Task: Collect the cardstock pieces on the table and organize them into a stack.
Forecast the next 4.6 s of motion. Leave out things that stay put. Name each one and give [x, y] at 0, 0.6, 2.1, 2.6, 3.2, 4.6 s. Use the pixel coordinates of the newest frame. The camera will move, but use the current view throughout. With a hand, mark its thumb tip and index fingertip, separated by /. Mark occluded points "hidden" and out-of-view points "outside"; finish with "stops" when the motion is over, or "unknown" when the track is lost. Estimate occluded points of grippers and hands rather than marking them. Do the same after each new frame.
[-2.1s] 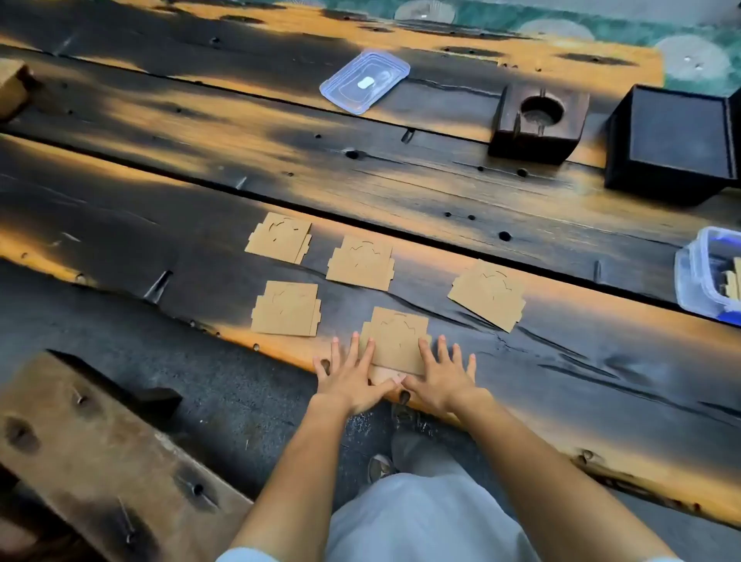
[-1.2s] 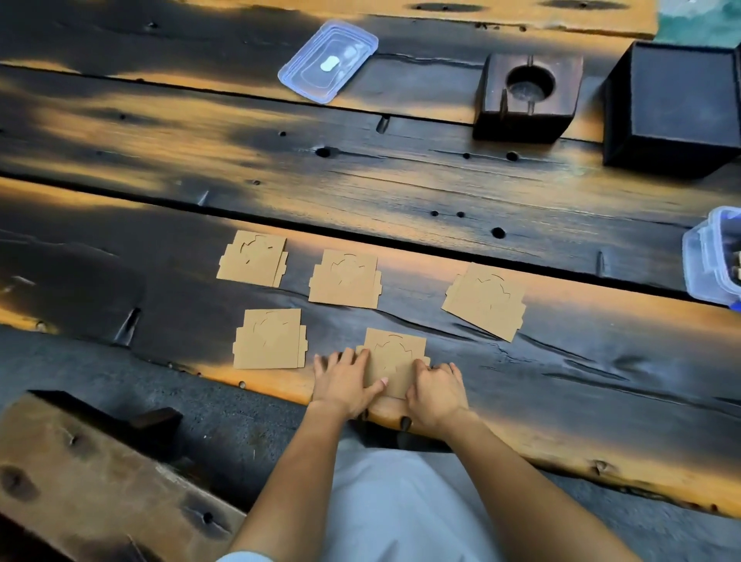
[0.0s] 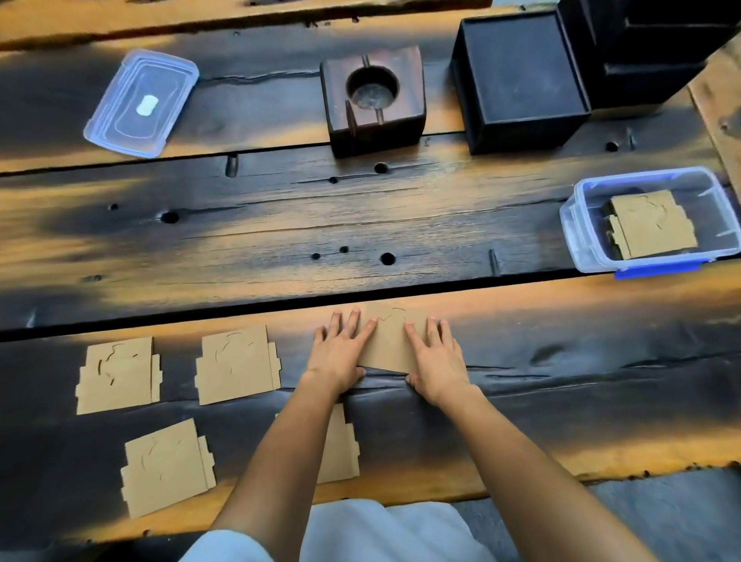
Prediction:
brown cardstock piece: [391, 337] [391, 330] [309, 400] [311, 440] [318, 442] [313, 451]
left hand: [363, 367]/[371, 314] [369, 360]/[369, 314] [292, 441]/[281, 382] [291, 485]/[277, 421] [294, 488]/[284, 451] [231, 437]/[210, 389]
right hand: [412, 368]/[411, 317] [404, 361]/[411, 314] [328, 439]/[331, 378] [326, 482]/[331, 418] [339, 481]/[338, 434] [267, 425]/[276, 369]

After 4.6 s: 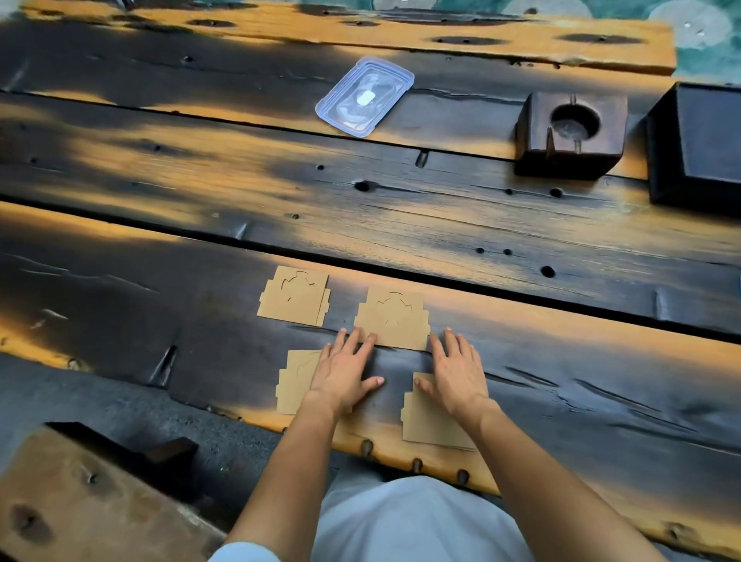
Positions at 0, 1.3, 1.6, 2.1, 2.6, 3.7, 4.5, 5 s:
brown cardstock piece: [393, 319] [389, 315] [387, 316] [395, 325] [427, 366] [445, 408] [453, 410] [443, 409]
left hand: [382, 374]/[371, 330] [370, 340]/[373, 298] [366, 337]/[372, 299] [370, 345]/[379, 307] [401, 388]/[401, 355] [419, 438]/[417, 410] [414, 434]/[422, 402] [421, 434]/[404, 395]
right hand: [417, 375]/[434, 331] [405, 338]/[412, 297] [402, 345]/[411, 298] [406, 358]/[422, 308] [440, 401]/[454, 344] [479, 440]/[470, 402] [476, 449]/[475, 406] [442, 437]/[461, 386]

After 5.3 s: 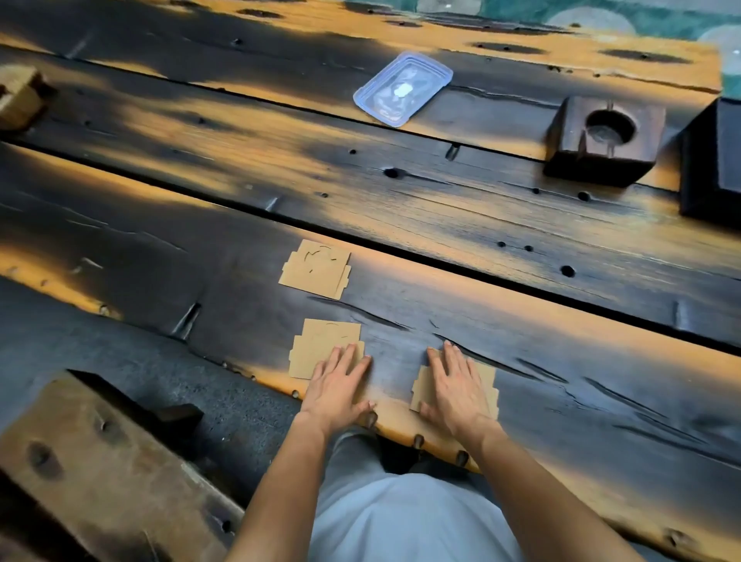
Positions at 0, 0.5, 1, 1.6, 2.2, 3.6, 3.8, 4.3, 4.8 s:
brown cardstock piece: [323, 348] [329, 349] [325, 349] [323, 336] [355, 334] [457, 390] stops
left hand: [374, 398]/[366, 352] [308, 380]/[314, 330] [302, 383]/[308, 326] [304, 361]/[309, 322] [333, 361]/[340, 319] [426, 412]/[433, 372] [423, 413]/[433, 374] [420, 407]/[433, 371] [414, 405]/[437, 372]
right hand: [418, 399]/[434, 343] [355, 382]/[365, 324] [343, 375]/[351, 322] [338, 362]/[346, 315] [363, 362]/[376, 310] [466, 428]/[482, 387] [475, 430]/[483, 390] [490, 421]/[485, 390] [480, 424]/[481, 388]

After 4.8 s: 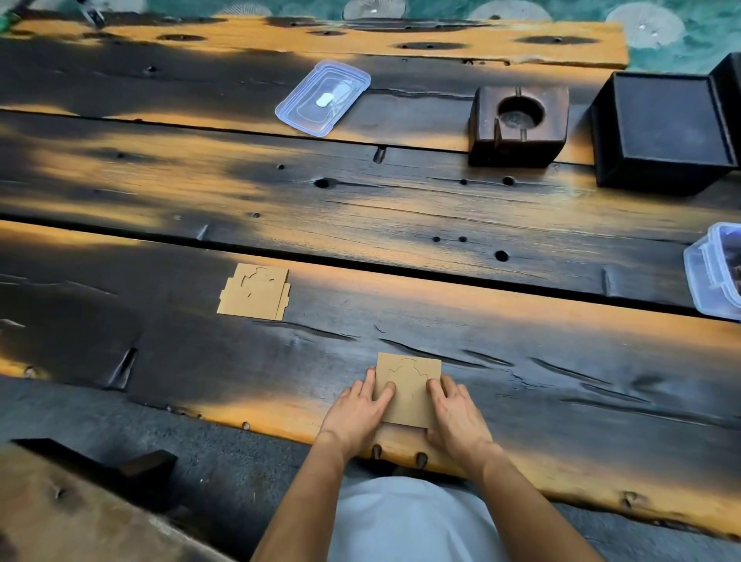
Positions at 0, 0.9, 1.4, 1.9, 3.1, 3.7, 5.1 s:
brown cardstock piece: [255, 292] [255, 292] [255, 292] [255, 292] [254, 291] [255, 292] [336, 337]
left hand: [368, 415]/[387, 378] [358, 407]/[357, 355] [285, 358]/[280, 309] [253, 336]/[247, 290] [240, 319]/[243, 272] [241, 319]/[242, 276] [319, 366]/[317, 313]
right hand: [432, 423]/[430, 386] [382, 398]/[411, 349] [312, 357]/[343, 307] [274, 335]/[305, 289] [258, 314]/[272, 265] [252, 312]/[273, 270] [342, 372]/[361, 326]

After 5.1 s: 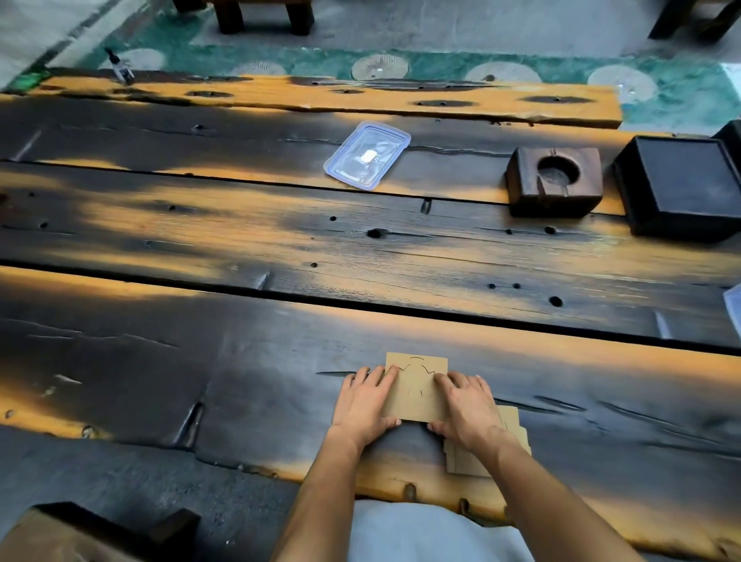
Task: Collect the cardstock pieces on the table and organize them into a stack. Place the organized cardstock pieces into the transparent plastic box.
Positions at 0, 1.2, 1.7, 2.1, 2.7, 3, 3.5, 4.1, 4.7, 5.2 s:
brown cardstock piece: [415, 387] [487, 439] [485, 435] [489, 436] [470, 331] [464, 279] [461, 277] [455, 287] [511, 314] [724, 414]
left hand: [401, 417]/[394, 363] [473, 474]/[457, 433] [467, 467]/[455, 429] [469, 428]/[439, 421] [427, 309]/[439, 314] [426, 257]/[436, 260] [418, 259]/[436, 253] [420, 263]/[439, 262] [469, 273]/[483, 288] [724, 415]/[681, 384]
right hand: [425, 423]/[436, 375] [505, 477]/[506, 427] [503, 474]/[503, 423] [514, 438]/[533, 422] [504, 316]/[495, 311] [498, 271]/[484, 265] [497, 280]/[486, 272] [482, 289]/[479, 280] [534, 297]/[540, 315] outside/[726, 415]

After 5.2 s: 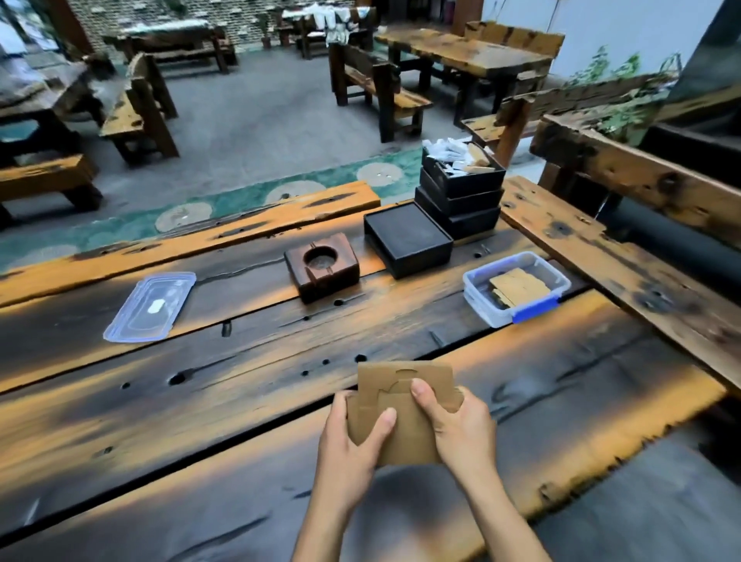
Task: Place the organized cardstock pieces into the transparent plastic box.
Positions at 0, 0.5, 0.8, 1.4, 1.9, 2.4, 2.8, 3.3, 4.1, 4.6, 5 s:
brown cardstock piece: [404, 413] [587, 448] [647, 448] [630, 325] [600, 277] [570, 269] [568, 262] [525, 272] [526, 272] [523, 277] [524, 277]
left hand: [396, 416]/[380, 403] [573, 447]/[532, 427] [642, 456]/[594, 427] [631, 328]/[585, 295] [601, 277]/[564, 262] [571, 272]/[536, 261] [572, 263]/[536, 260] [523, 276]/[503, 270] [521, 279]/[507, 274] [519, 286]/[496, 290] [514, 284]/[498, 287]
right hand: [420, 384]/[429, 406] [624, 438]/[606, 425] [677, 445]/[669, 427] [650, 322]/[652, 305] [615, 275]/[619, 259] [583, 265]/[582, 251] [581, 250]/[572, 248] [561, 270]/[558, 265] [552, 263]/[550, 261] [548, 267]/[546, 262] [547, 266]/[545, 264]

